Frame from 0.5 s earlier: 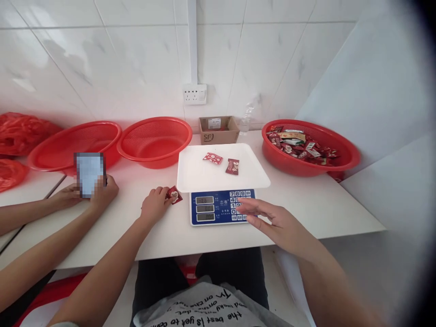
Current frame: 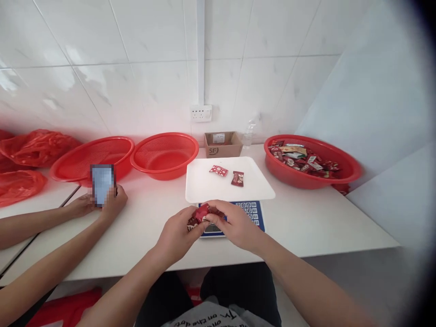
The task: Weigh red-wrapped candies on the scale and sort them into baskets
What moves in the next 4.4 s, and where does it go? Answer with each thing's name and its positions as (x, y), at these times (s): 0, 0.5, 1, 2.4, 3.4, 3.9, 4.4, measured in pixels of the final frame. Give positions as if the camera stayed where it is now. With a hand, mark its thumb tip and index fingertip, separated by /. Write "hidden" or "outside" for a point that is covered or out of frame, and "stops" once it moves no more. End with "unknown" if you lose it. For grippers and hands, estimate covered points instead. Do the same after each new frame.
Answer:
red perforated plastic basket: (165, 154) (165, 154) (165, 154) (157, 159) (145, 168) stops
red perforated plastic basket: (92, 159) (92, 159) (92, 159) (92, 159) (64, 166) (31, 179) (55, 173)
bunch of red candy packets: (202, 215) (186, 252) (184, 228) (218, 185) stops
left hand: (207, 221)/(203, 222) (188, 221)/(193, 228) (175, 210)/(182, 213) (149, 180)/(153, 176) (89, 177)/(86, 174) (80, 187)/(74, 180) (163, 200)/(163, 189)
right hand: (207, 214)/(199, 208) (220, 177)/(222, 164) (188, 249)/(173, 216) unknown

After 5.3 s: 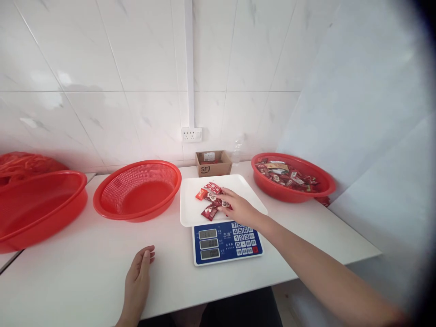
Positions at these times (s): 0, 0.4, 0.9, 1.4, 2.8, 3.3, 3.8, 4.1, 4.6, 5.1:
right hand: (220, 208)/(214, 196) (210, 207)/(206, 195) (224, 204)/(222, 188) (235, 196)/(227, 195) (268, 174)/(270, 176) (259, 168)/(259, 166) (272, 185)/(270, 178) (261, 182)/(259, 171) (202, 209)/(199, 193) (202, 199)/(203, 195)

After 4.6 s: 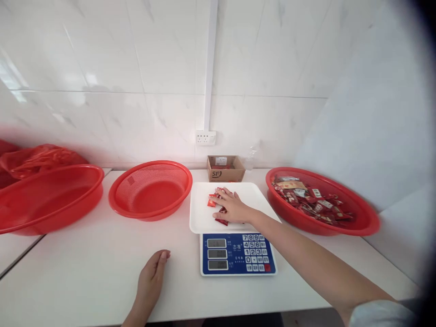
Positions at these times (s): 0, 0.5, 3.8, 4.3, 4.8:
red perforated plastic basket: (151, 190) (151, 190) hidden hidden (92, 234)
right hand: (213, 216)/(209, 198) (213, 205)/(214, 201) (300, 209)/(296, 200) (301, 211)/(298, 200) (314, 200)/(315, 197)

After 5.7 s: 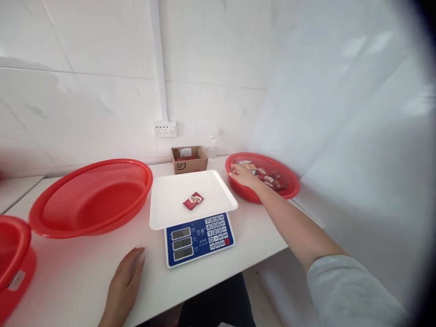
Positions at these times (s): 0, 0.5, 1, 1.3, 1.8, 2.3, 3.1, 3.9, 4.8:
dark red candy packet: hidden hidden (232, 159) (168, 200) stops
handful of red candies: hidden hidden (242, 174) (208, 183) (203, 181) (174, 205) (187, 204) (187, 204) (178, 203)
right hand: (230, 174)/(228, 167) (248, 183)/(249, 180) (234, 163)/(233, 163) (201, 184)/(198, 178) (197, 182)/(193, 178) (162, 215)/(158, 198) (246, 186)/(238, 178) (243, 173)/(243, 175) (174, 203)/(178, 192)

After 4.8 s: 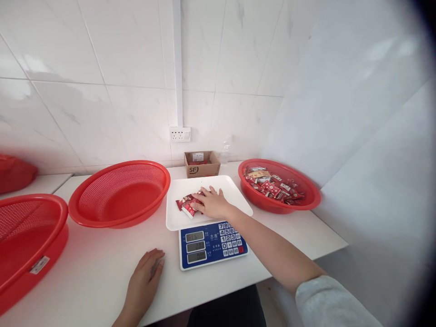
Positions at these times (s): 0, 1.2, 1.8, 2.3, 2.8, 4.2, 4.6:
handful of red candies: (191, 206) (206, 205) (211, 200) (217, 199) (155, 180) (144, 197) (144, 197)
left hand: (161, 262)/(165, 256) (163, 232)/(161, 220) (223, 216)/(221, 195) (222, 202)/(218, 201) (162, 178)/(158, 179) (152, 240)/(147, 233) (156, 240)/(153, 238)
right hand: (189, 205)/(192, 195) (262, 230)/(260, 227) (260, 231)/(258, 228) (260, 230)/(258, 228) (260, 230)/(257, 228) (278, 192)/(273, 187) (259, 188)/(261, 185)

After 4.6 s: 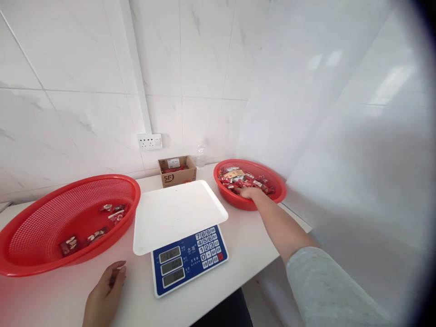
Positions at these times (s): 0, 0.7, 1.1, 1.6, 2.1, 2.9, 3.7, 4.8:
red candy with white label: hidden hidden hidden (247, 178) (190, 200) (182, 214) stops
right hand: (234, 189)/(235, 185) (239, 188)/(237, 185) (234, 188)/(235, 188) (247, 179)/(247, 179) (196, 195)/(194, 190) (191, 192)/(189, 177) (197, 184)/(197, 175) (232, 193)/(230, 186)

